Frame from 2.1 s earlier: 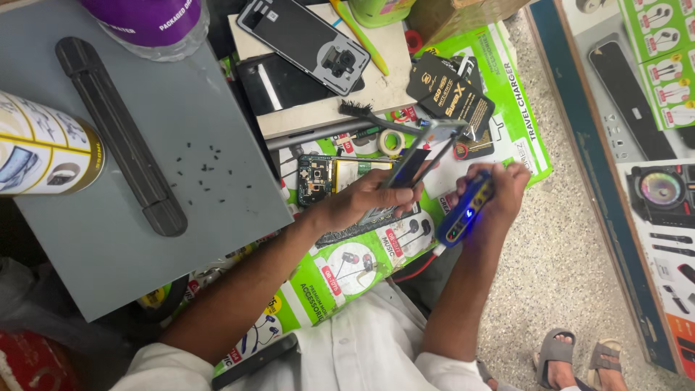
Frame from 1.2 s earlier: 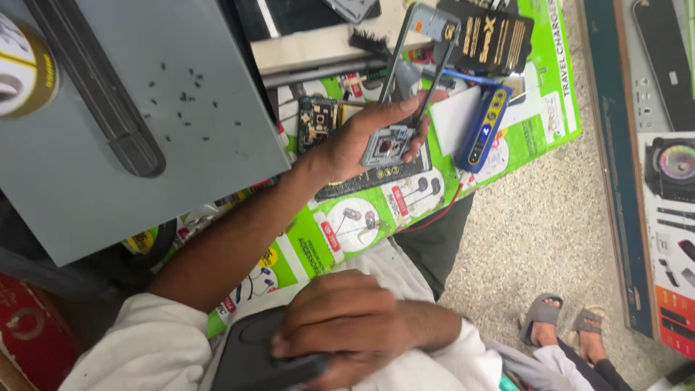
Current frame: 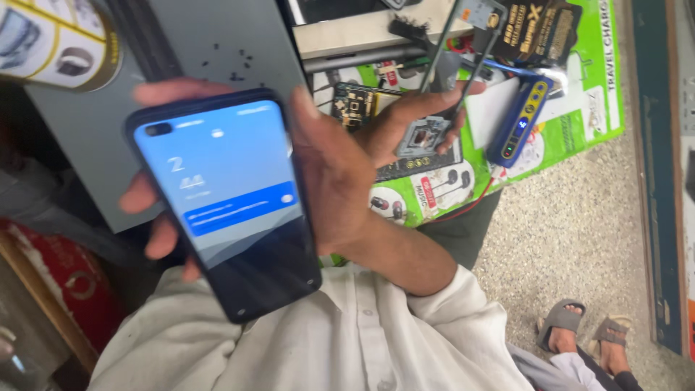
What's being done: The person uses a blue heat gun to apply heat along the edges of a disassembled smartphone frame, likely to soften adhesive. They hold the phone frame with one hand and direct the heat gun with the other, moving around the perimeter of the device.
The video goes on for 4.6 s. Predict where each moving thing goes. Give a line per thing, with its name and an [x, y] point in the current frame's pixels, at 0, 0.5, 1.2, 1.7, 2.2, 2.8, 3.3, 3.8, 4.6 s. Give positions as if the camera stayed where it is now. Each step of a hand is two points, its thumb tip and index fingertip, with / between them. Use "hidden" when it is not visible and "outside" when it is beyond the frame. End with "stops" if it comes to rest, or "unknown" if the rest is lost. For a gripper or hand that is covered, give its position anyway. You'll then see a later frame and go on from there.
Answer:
blue corded handheld tool: [519, 121] [519, 121] [519, 121] [547, 155] [453, 206] [445, 197] [421, 203] stops
grey smartphone mid-frame: [450, 74] [446, 89] [436, 75] [438, 79] [420, 95] [432, 84] [444, 65] [442, 61] [453, 75]
smartphone in black case: [226, 204] [352, 338] [307, 334] stops
left hand: [222, 189]/[201, 172] [444, 100]/[482, 98] [403, 63]/[477, 82] [406, 77]/[474, 69] [382, 90]/[457, 69] [395, 79]/[467, 57] [409, 69]/[483, 56] [403, 63]/[482, 53] [425, 100]/[488, 72]
right hand: [310, 104]/[240, 111] [352, 353]/[287, 326] [507, 157]/[516, 151] [522, 166]/[539, 140] [461, 197]/[442, 180] [440, 191]/[429, 175] [423, 193]/[404, 189] [424, 190]/[408, 190] [423, 196]/[410, 189]

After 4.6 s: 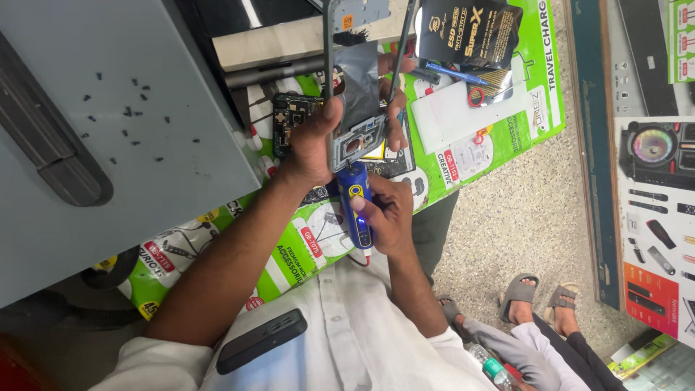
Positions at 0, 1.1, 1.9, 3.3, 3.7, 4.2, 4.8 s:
grey smartphone mid-frame: [363, 78] [347, 76] [372, 90] [381, 90] [369, 90] [384, 95] [382, 95]
left hand: [328, 114]/[404, 68] [291, 86]/[394, 60] [325, 133]/[415, 82] [330, 119]/[413, 90] [329, 115]/[410, 72] [344, 131]/[420, 98] [338, 118]/[419, 97]
right hand: [357, 201]/[346, 192] [364, 193]/[349, 179] [363, 191]/[348, 181] stops

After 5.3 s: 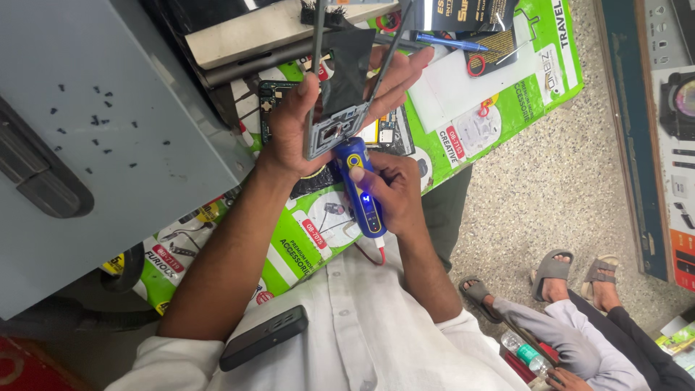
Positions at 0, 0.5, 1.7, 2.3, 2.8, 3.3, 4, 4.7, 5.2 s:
blue corded handheld tool: [362, 187] [377, 183] [369, 186] [399, 187] [399, 164] [400, 160] [357, 173] stops
grey smartphone mid-frame: [350, 67] [385, 81] [369, 69] [331, 63] [376, 94] [399, 69] [366, 59] [378, 80] [385, 81]
left hand: [306, 89]/[400, 66] [336, 120]/[404, 78] [321, 108]/[405, 78] [283, 43]/[378, 83] [333, 75]/[408, 86] [366, 96]/[409, 83] [340, 119]/[389, 37] [371, 109]/[404, 54] [366, 108]/[412, 72]
right hand: [357, 173]/[343, 172] [376, 166]/[358, 167] [366, 172]/[348, 175] [418, 173]/[383, 164] [361, 168]/[384, 142] [391, 146]/[387, 126] [351, 165]/[347, 147] [346, 160]/[344, 143] [347, 157]/[341, 146]

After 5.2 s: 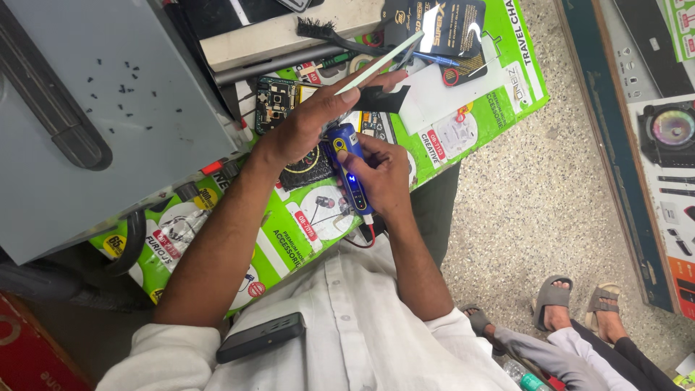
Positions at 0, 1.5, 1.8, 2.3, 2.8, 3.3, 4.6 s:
right hand: [341, 154]/[337, 146] [348, 159]/[338, 152] [348, 159]/[339, 154] [349, 161]/[339, 157] stops

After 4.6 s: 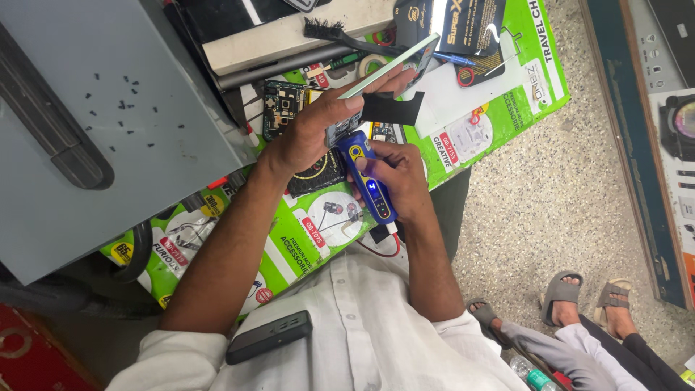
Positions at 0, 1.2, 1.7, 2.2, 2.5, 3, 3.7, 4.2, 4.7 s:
blue corded handheld tool: [367, 177] [367, 180] [365, 179] [366, 178] [365, 178] [366, 180] [458, 287] [450, 292] [440, 253]
grey smartphone mid-frame: [382, 80] [387, 83] [396, 83] [396, 84] [393, 82] [394, 97] [450, 178] [549, 172] [557, 160]
left hand: [357, 106]/[401, 66] [357, 107]/[404, 69] [361, 109]/[405, 74] [360, 111]/[407, 76] [356, 90]/[402, 79] [341, 65]/[403, 68] [399, 118]/[429, 131] [481, 124]/[486, 95] [443, 264]/[423, 202]
right hand: [362, 163]/[349, 161] [362, 165]/[349, 160] [358, 167]/[347, 162] [359, 163]/[349, 162] [359, 163]/[349, 162] [363, 168]/[352, 163] [501, 266]/[478, 247] [484, 261]/[467, 257] [520, 246]/[472, 221]

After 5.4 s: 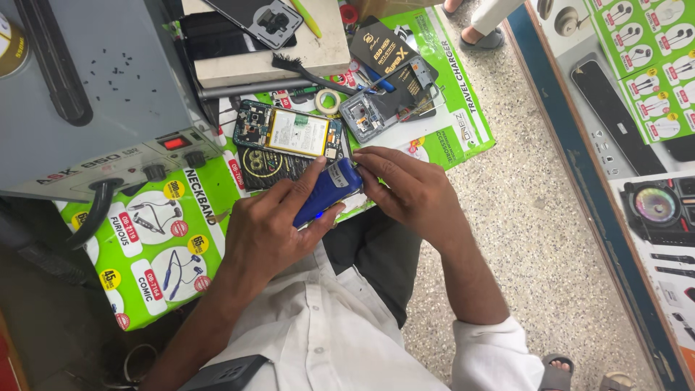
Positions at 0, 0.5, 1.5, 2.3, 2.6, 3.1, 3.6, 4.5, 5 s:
blue corded handheld tool: [329, 190] [334, 185] [333, 183] [334, 182] [330, 180] [303, 138] [290, 119] [288, 121] [292, 125]
left hand: [337, 211]/[322, 157] [340, 204]/[325, 156] [330, 202]/[342, 169] [316, 192]/[341, 171] [318, 187]/[337, 164] [303, 130]/[320, 133] [294, 131]/[298, 116] [294, 130]/[292, 107] [295, 133]/[297, 115]
right hand: [362, 179]/[361, 158] [367, 170]/[362, 152] [370, 171]/[367, 159] [365, 170]/[363, 166] [372, 164]/[366, 163] [340, 97]/[325, 93] [321, 104]/[319, 86] [322, 104]/[319, 90] [324, 107]/[322, 103]

